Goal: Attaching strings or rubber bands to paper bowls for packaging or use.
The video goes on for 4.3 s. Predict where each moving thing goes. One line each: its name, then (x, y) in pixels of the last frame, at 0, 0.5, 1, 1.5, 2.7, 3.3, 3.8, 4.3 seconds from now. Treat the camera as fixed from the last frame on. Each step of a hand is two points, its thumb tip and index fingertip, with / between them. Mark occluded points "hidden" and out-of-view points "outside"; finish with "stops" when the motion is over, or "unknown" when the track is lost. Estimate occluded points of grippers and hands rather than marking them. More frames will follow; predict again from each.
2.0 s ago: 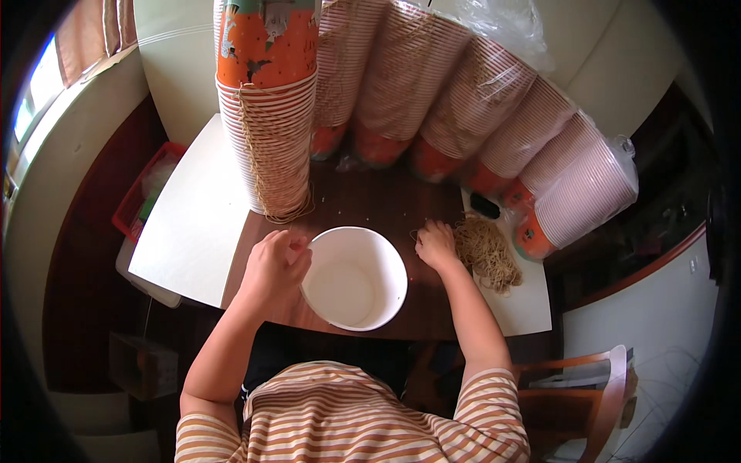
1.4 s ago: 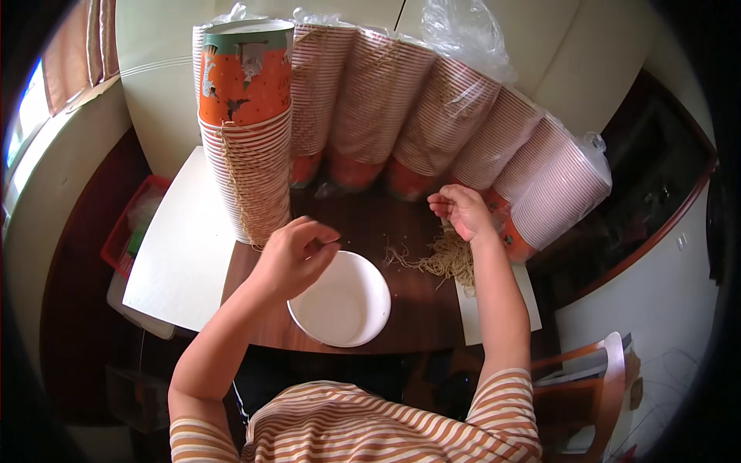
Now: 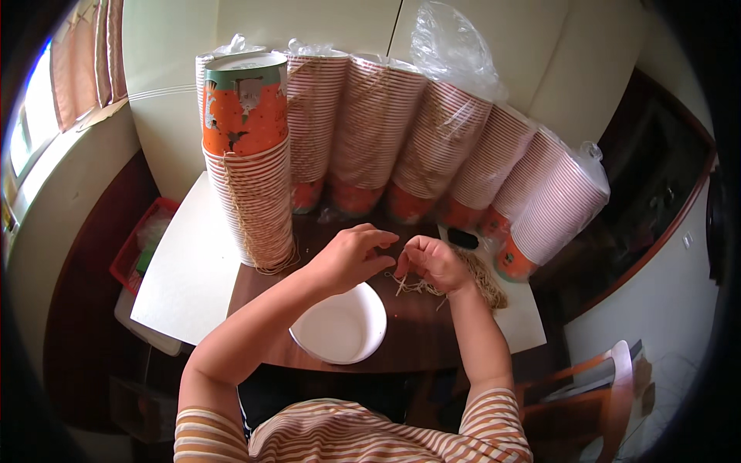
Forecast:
piece of tan twine: (402, 282) (393, 281) (393, 231) (396, 313) (358, 374) (364, 375) (366, 374) (346, 389)
left hand: (389, 262)/(395, 236) (388, 276)/(389, 269) (340, 210)/(340, 209) (390, 306)/(387, 299) (349, 382)/(350, 372) (325, 411)/(331, 399) (324, 414)/(331, 404) (331, 400)/(345, 386)
right hand: (412, 246)/(407, 255) (399, 268)/(391, 270) (440, 262)/(442, 260) (385, 329)/(391, 268) (365, 373)/(363, 370) (339, 402)/(343, 398) (341, 413)/(341, 404) (351, 391)/(350, 385)

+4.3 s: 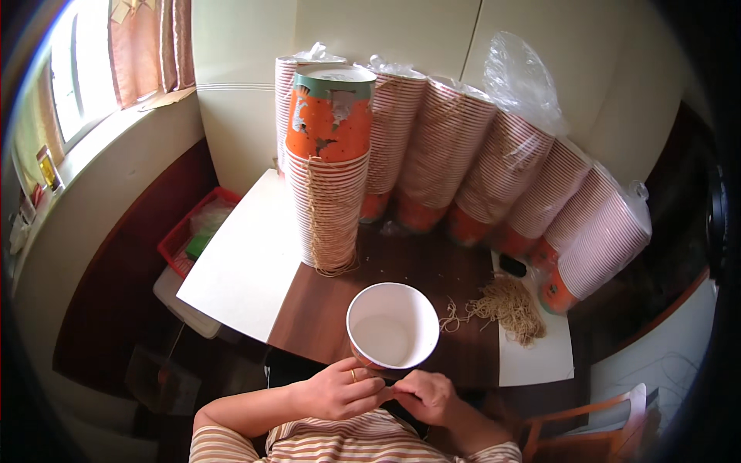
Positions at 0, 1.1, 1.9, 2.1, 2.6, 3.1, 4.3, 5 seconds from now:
piece of tan twine: (391, 390) (396, 401) (404, 378) (396, 378) (399, 369) (404, 374) (415, 368) (356, 353)
left hand: (374, 399)/(393, 387) (413, 376)/(412, 373) (397, 379)/(397, 380) (389, 381)/(391, 378) (352, 346)/(364, 328) (341, 303)/(345, 297) (346, 312)/(347, 313) (349, 361)/(352, 363)
right hand: (394, 393)/(395, 387) (422, 379)/(420, 374) (411, 381)/(409, 372) (404, 380)/(403, 370) (375, 332)/(375, 333) (367, 307)/(369, 306) (363, 307)/(364, 304) (358, 379)/(361, 374)

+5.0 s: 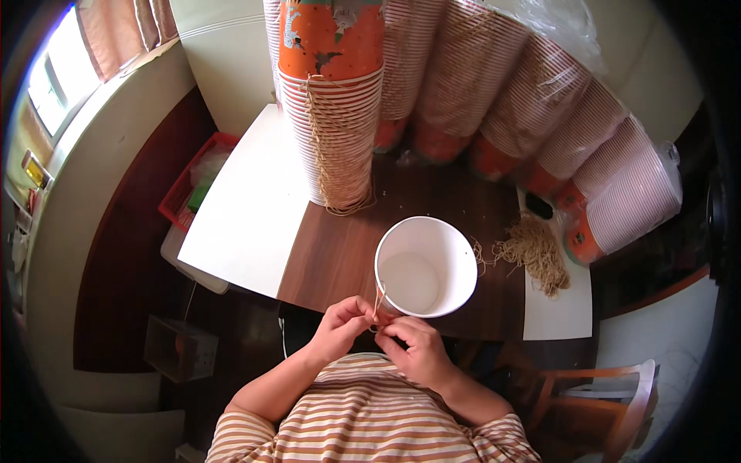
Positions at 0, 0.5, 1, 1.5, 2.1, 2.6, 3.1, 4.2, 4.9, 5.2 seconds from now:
orange paper bowl with white interior: (425, 267) (425, 255) (418, 257) (404, 248) (385, 242) (383, 241) stops
left hand: (370, 317)/(373, 320) (373, 329)/(376, 322) (378, 319)/(388, 303) (383, 309)/(382, 308) (380, 305)/(380, 308) (376, 309)/(373, 303) (377, 311)/(375, 301) (377, 305)/(376, 296) stops
right hand: (381, 339)/(384, 333) (384, 320)/(386, 317) (385, 324)/(388, 321) (399, 308)/(399, 306) (388, 301)/(380, 298) stops

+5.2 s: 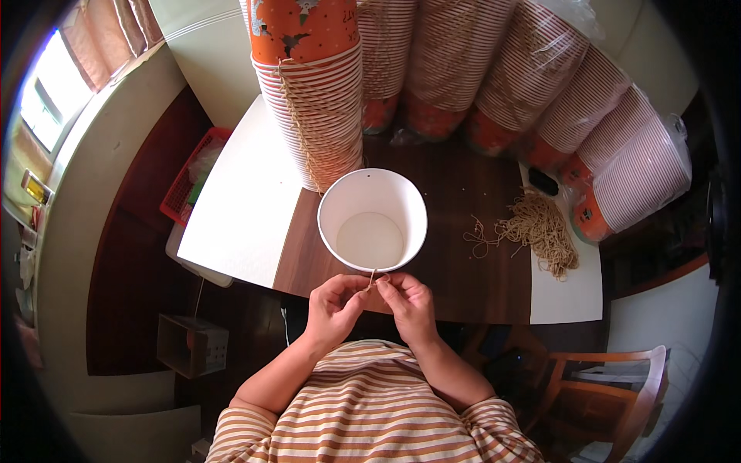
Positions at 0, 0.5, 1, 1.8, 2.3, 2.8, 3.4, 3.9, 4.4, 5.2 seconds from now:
piece of tan twine: (370, 281) (370, 280) (368, 281) (373, 283) (372, 288) (372, 288) (372, 295) (373, 294) (382, 290) (400, 308)
left hand: (367, 290)/(368, 285) (370, 290)/(372, 284) (360, 286)/(363, 286) (363, 291)/(366, 294) (364, 304)/(368, 304) (364, 304)/(367, 307) (366, 317)/(367, 321) (369, 317)/(370, 321) (358, 330)/(369, 328) (343, 333)/(352, 343)
right hand: (381, 283)/(377, 282) (380, 284)/(375, 283) (380, 282)/(378, 282) (384, 276)/(385, 276) (377, 294)/(372, 291) (374, 287)/(369, 288) (378, 267)/(373, 266) (375, 261)/(372, 264) (409, 250)/(407, 253) (408, 304)/(411, 305)

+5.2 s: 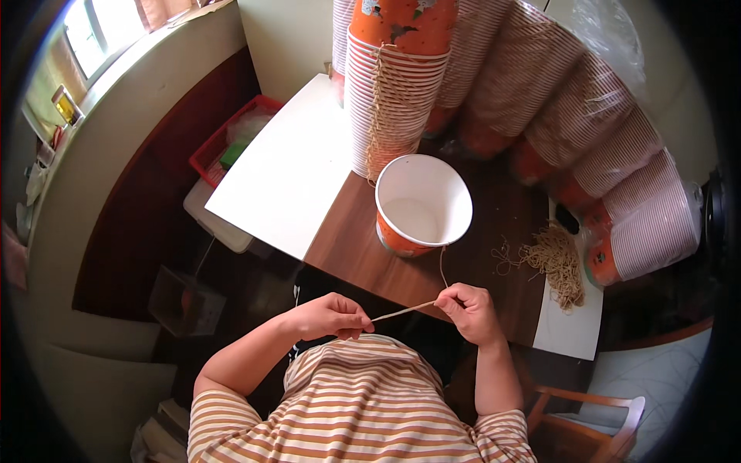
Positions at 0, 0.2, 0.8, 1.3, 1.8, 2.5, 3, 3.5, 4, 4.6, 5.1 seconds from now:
orange paper bowl with white interior: (423, 205) (423, 205) (423, 205) (423, 205) (423, 205) (423, 205) (423, 205) (425, 206) (439, 237) (437, 248) (437, 248)
piece of tan twine: (428, 303) (430, 309) (412, 288) (412, 299) (417, 284) (419, 290) (426, 291) (436, 274) (454, 248) (398, 239) (395, 236)
left hand: (367, 317)/(371, 329) (370, 319)/(371, 331) (378, 292)/(386, 312) (377, 308)/(381, 317) (381, 314)/(378, 317) (389, 339)/(389, 333) (395, 350)/(401, 340) (404, 181)/(399, 167) (402, 236)/(400, 212) (379, 248)/(381, 237) (382, 245)/(383, 238)
right hand: (438, 299)/(440, 301) (433, 313)/(440, 301) (401, 305)/(401, 300) (410, 311)/(415, 286) (387, 319)/(391, 309) (402, 336)/(406, 331) (408, 348)/(414, 340) (440, 302)/(442, 300) (454, 251)/(455, 248) (406, 238)/(406, 236) (406, 236)/(404, 236)

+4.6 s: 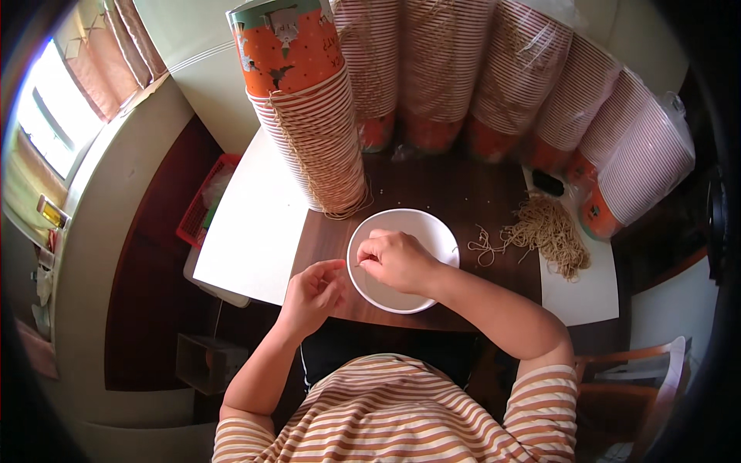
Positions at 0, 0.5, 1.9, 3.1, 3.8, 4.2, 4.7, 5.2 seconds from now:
orange paper bowl with white interior: (403, 262) (403, 261) (387, 264) (383, 268) stops
piece of tan twine: (358, 265) (354, 264) (372, 301) (354, 297) (354, 295) (359, 298) (373, 290) (398, 259)
left hand: (341, 279)/(344, 267) (344, 275)/(346, 267) (330, 309)/(331, 316) (346, 297)/(334, 249) (345, 297)/(352, 299) (352, 290)/(358, 298) (361, 300)/(370, 304) (360, 300)/(367, 305)
right hand: (365, 263)/(365, 260) (363, 260)/(362, 261) (403, 320)/(388, 292) (360, 297)/(350, 291) (362, 291)/(363, 286) (371, 302)/(362, 296) (378, 279)/(376, 272) (373, 308)/(371, 296)

